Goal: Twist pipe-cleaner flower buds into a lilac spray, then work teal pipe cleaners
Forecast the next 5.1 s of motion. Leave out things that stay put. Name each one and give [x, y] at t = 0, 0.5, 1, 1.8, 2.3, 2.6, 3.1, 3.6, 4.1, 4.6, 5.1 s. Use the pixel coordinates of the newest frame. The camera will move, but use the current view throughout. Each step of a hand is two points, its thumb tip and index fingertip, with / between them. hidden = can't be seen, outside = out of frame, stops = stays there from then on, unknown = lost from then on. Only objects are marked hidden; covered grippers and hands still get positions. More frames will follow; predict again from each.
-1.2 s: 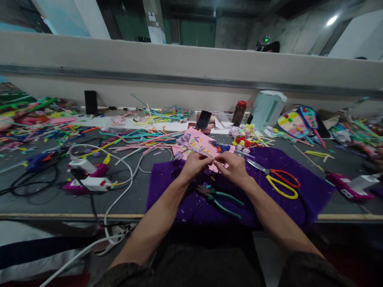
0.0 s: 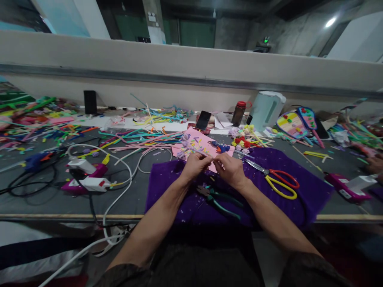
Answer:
right hand: [216, 162]/[216, 162] [218, 165]/[216, 164] [218, 162]/[217, 164] [218, 163]/[218, 167] [217, 163]/[216, 163] [212, 167]/[212, 162] [242, 148]/[240, 149] [237, 149]/[236, 152] [218, 162]/[216, 161] stops

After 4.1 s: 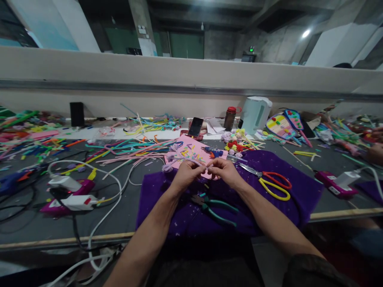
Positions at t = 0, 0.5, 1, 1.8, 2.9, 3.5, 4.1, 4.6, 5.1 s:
lilac pipe-cleaner flower spray: [179, 158] [179, 157] [178, 159] [165, 156] [168, 156] [175, 157] stops
left hand: [207, 168]/[207, 171] [206, 168]/[206, 171] [207, 167]/[207, 173] [197, 161]/[197, 161] [196, 160]/[197, 161] [204, 166]/[204, 169] [205, 168]/[207, 171] [206, 165]/[205, 170] [207, 169]/[208, 172]
right hand: [209, 170]/[208, 168] [210, 169]/[209, 168] [211, 171]/[207, 169] [227, 153]/[224, 155] [215, 167]/[217, 165] [209, 169]/[207, 167] [209, 172]/[209, 174] [210, 166]/[207, 166] [210, 171]/[211, 175]

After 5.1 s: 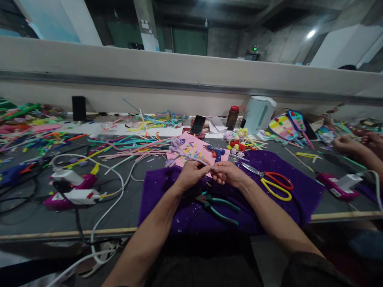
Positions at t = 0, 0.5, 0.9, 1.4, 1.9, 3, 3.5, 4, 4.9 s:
lilac pipe-cleaner flower spray: [182, 154] [184, 154] [180, 154] [182, 154] [180, 153] [185, 153] [190, 154] [188, 153] [193, 148]
left hand: [211, 167]/[212, 170] [209, 164]/[204, 172] [210, 165]/[210, 167] [207, 166]/[206, 171] [209, 163]/[208, 166] [208, 164]/[207, 168] [205, 158]/[205, 164] [205, 159]/[206, 162] [205, 159]/[207, 161]
right hand: [214, 169]/[214, 174] [211, 171]/[208, 170] [214, 164]/[210, 170] [210, 169]/[210, 173] [217, 159]/[212, 171] [212, 169]/[210, 170] [212, 168]/[213, 170] [210, 173]/[210, 173] [208, 172]/[206, 172]

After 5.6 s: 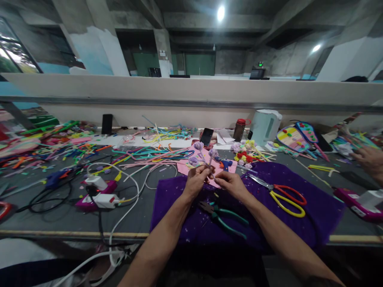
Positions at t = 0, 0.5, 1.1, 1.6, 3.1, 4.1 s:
lilac pipe-cleaner flower spray: [203, 158] [217, 167] [208, 164] [209, 165] [211, 160] [201, 156]
left hand: [212, 169]/[216, 170] [221, 177]/[220, 172] [213, 168]/[213, 167] [217, 171]/[215, 174] [214, 168]/[214, 163] [209, 166]/[210, 166]
right hand: [217, 180]/[215, 180] [223, 172]/[221, 173] [218, 172]/[217, 174] [219, 169]/[218, 174] [218, 173]/[217, 174] [215, 177]/[215, 182]

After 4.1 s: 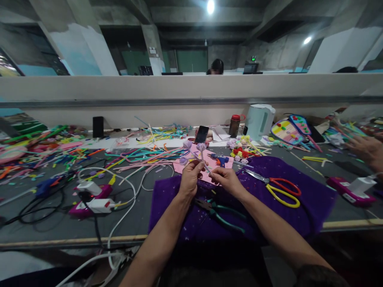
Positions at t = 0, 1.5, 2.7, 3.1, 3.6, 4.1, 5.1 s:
lilac pipe-cleaner flower spray: [196, 155] [191, 152] [192, 152] [204, 155] [208, 155] [220, 156] [228, 151]
left hand: [205, 164]/[205, 164] [199, 161]/[201, 160] [201, 163]/[203, 161] [208, 166]/[212, 165] [210, 167]/[212, 170] [218, 173]/[220, 177] [219, 176]/[220, 174]
right hand: [211, 175]/[211, 180] [210, 180]/[211, 183] [211, 178]/[216, 184] [218, 162]/[212, 165] [211, 161]/[211, 164] [216, 163]/[219, 168] [225, 157]/[226, 162]

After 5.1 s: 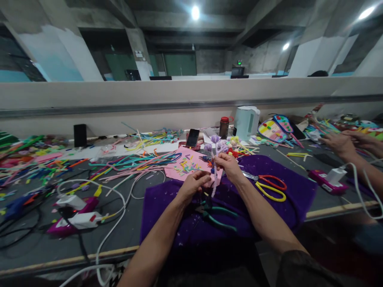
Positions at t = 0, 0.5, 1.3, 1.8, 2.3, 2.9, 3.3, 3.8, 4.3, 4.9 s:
lilac pipe-cleaner flower spray: [215, 154] [205, 163] [202, 163] [211, 150] [235, 142] [233, 143] stops
left hand: [210, 178]/[211, 176] [202, 175]/[199, 162] [201, 172]/[199, 167] [199, 169]/[199, 164] [207, 174]/[207, 172] [211, 177]/[210, 176] [211, 177]/[210, 177] [208, 175]/[209, 176] [171, 183]/[173, 182] [178, 199]/[178, 197]
right hand: [215, 159]/[216, 164] [209, 171]/[209, 174] [207, 172]/[209, 174] [218, 153]/[218, 156] [242, 143]/[242, 146] [241, 144]/[241, 146] [244, 146]/[244, 147] [222, 177]/[222, 177] [217, 182]/[215, 181] [212, 194]/[211, 194]

